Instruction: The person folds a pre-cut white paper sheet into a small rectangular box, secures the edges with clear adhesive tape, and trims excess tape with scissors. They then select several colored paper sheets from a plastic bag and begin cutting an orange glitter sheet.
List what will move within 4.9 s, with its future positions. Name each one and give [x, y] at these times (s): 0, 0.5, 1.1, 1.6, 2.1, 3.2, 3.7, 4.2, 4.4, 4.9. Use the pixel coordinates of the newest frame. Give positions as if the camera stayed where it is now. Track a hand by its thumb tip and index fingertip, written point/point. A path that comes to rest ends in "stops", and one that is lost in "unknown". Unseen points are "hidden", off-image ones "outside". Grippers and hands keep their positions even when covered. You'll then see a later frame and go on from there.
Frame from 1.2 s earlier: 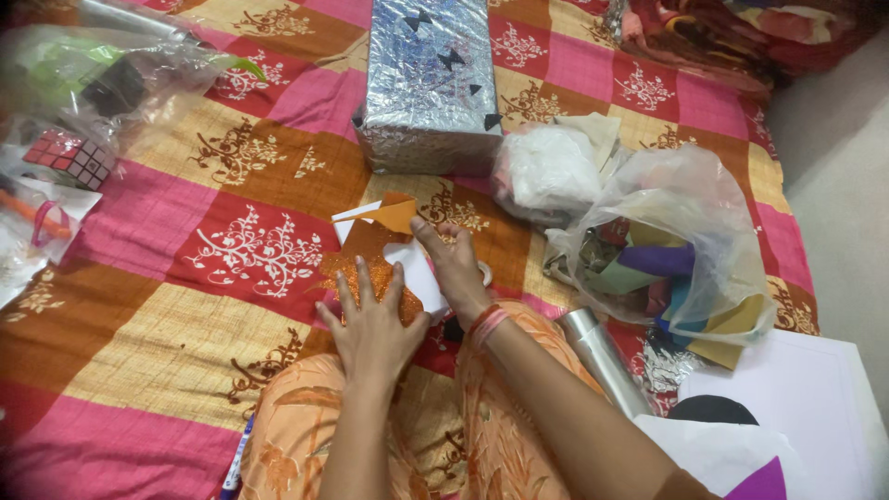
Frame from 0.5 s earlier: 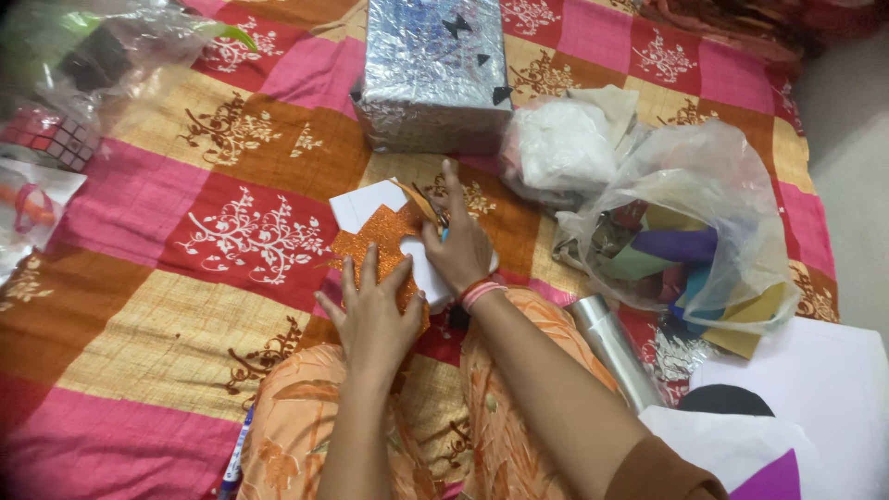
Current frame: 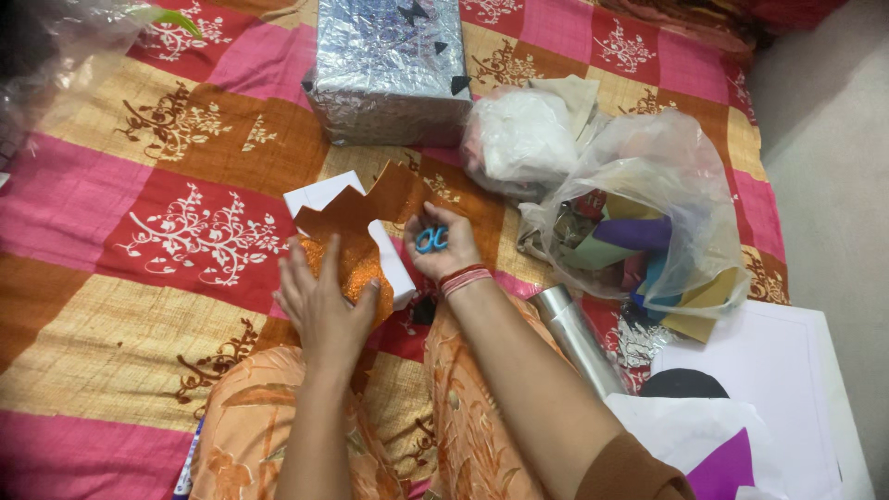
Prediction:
large orange glitter sheet: [353, 233] [333, 235] [319, 226] [321, 233] [312, 236] [298, 195] [337, 244] [343, 255] [345, 259] [361, 269]
small blue-handled scissors: [431, 236] [426, 242] [404, 243] [365, 271] [367, 278] [357, 277] [387, 308] [388, 316] stops
left hand: [378, 284]/[333, 235] [329, 257]/[301, 247] [321, 269]/[301, 247] [304, 271]/[288, 278] [297, 272]/[284, 269] [315, 279]/[281, 219] [313, 328]/[319, 252] [318, 335]/[329, 262] [317, 337]/[327, 263] [336, 349]/[352, 273]
right hand: [430, 206]/[431, 211] [417, 208]/[418, 215] [384, 224]/[384, 214] [365, 284]/[374, 241] [370, 296]/[394, 282] [368, 269]/[358, 292] [396, 313]/[389, 316] [398, 327]/[395, 326] [401, 328]/[398, 327] [396, 324]/[417, 334]

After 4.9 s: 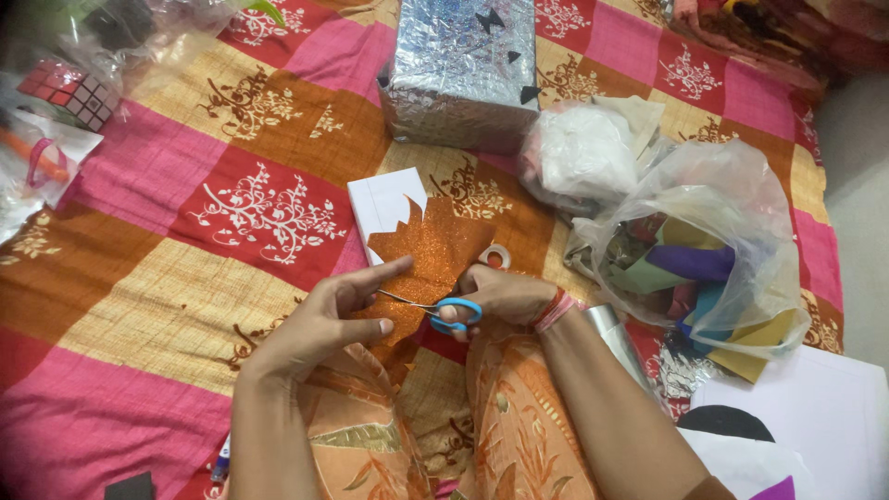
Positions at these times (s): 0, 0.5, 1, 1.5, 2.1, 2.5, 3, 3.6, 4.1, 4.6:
large orange glitter sheet: [428, 257] [438, 253] [261, 218] stops
small blue-handled scissors: [433, 310] [435, 313] [420, 272] [405, 287] [395, 292] [398, 288] [402, 282] [399, 286] [403, 284] [424, 253]
small orange glitter paper piece: hidden [401, 329] [276, 266] [349, 249] [358, 235] [371, 238] [365, 253] [363, 245] stops
left hand: [389, 332]/[407, 261] [389, 342]/[408, 265] [271, 263]/[256, 244] [362, 278]/[331, 239] [360, 255]/[330, 227] [364, 253]/[347, 226] [378, 266]/[357, 225] [364, 253]/[346, 217] [369, 255]/[348, 221] [358, 261]/[339, 231]
right hand: [444, 315]/[458, 328] [440, 325]/[456, 328] [428, 271]/[417, 299] [401, 300]/[396, 312] [393, 297]/[388, 314] [392, 296]/[389, 306] [396, 288]/[392, 298] [393, 294]/[391, 303] [395, 294]/[394, 304] [412, 268]/[408, 263]

